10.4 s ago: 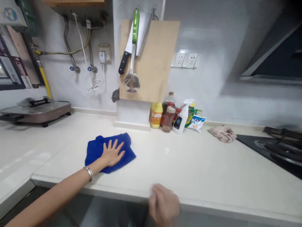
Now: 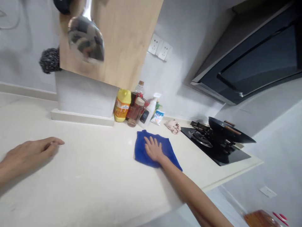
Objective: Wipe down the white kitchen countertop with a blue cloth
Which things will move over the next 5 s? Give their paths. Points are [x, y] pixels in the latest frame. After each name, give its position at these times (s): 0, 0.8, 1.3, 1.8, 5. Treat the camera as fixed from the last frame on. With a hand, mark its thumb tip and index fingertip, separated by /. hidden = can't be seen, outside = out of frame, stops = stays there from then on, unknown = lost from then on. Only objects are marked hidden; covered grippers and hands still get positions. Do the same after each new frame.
blue cloth: [156, 150] [152, 199] [184, 179] [138, 149] [221, 176]
left hand: [56, 145]/[60, 144] [52, 151]/[59, 150] [52, 151]/[61, 150] [50, 151]/[62, 151] unknown
right hand: [145, 145]/[145, 138] [147, 216]/[137, 193] [174, 171]/[171, 161] [129, 141]/[133, 135] [226, 175]/[218, 168]

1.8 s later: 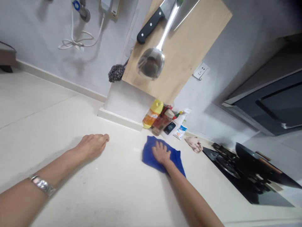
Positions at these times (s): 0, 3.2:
blue cloth: [163, 156] [255, 213]
right hand: [155, 147]/[158, 142] [263, 213]/[251, 202]

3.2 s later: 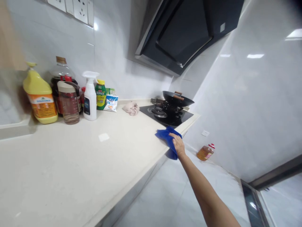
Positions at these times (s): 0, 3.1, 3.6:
blue cloth: [170, 141] [112, 172] [111, 180]
right hand: [173, 139]/[168, 135] [85, 180]/[91, 160] [95, 189]/[94, 168]

